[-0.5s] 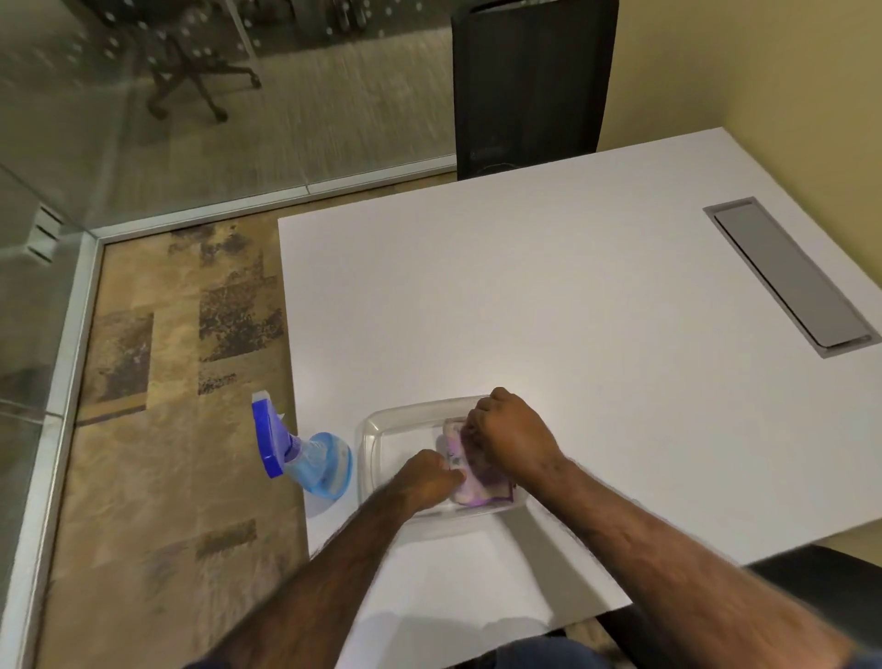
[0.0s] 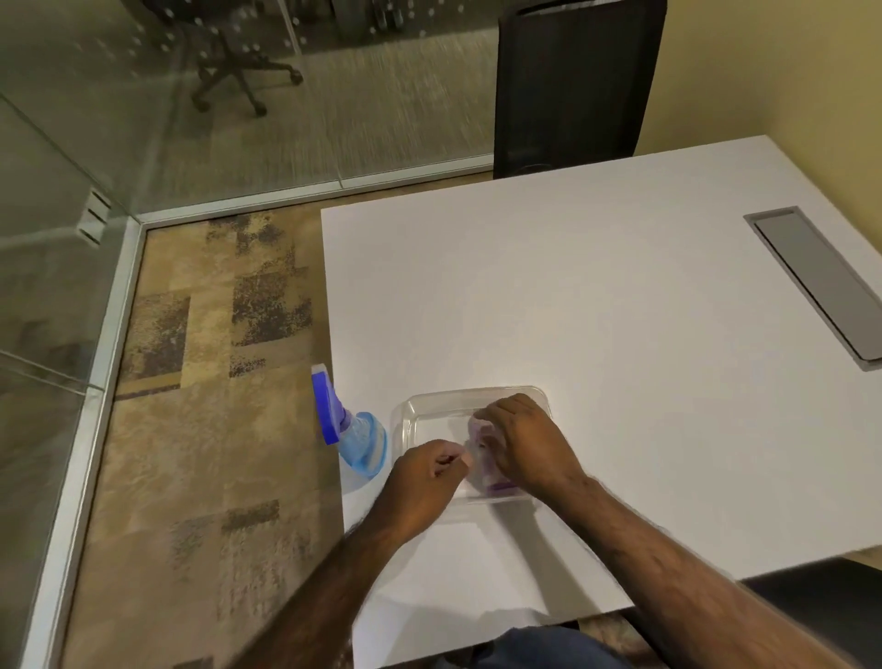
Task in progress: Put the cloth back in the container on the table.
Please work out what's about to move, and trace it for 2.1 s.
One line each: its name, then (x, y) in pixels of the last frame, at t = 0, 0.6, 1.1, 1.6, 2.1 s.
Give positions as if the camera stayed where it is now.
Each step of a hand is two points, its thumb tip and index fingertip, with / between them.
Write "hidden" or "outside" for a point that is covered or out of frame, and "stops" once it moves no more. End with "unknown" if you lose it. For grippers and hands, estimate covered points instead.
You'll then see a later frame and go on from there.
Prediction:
folded pink and purple cloth: (492, 461) (454, 499) stops
blue spray bottle: (350, 430) (348, 429) (346, 420) (397, 391) (427, 429)
left hand: (460, 456)/(460, 454) (353, 444)/(321, 411) (347, 428)/(334, 402) (401, 403)/(379, 364) (436, 437)/(414, 405)
right hand: (479, 438)/(475, 416) (329, 457)/(346, 425) (324, 442)/(344, 413) (375, 430)/(393, 376) (407, 452)/(425, 411)

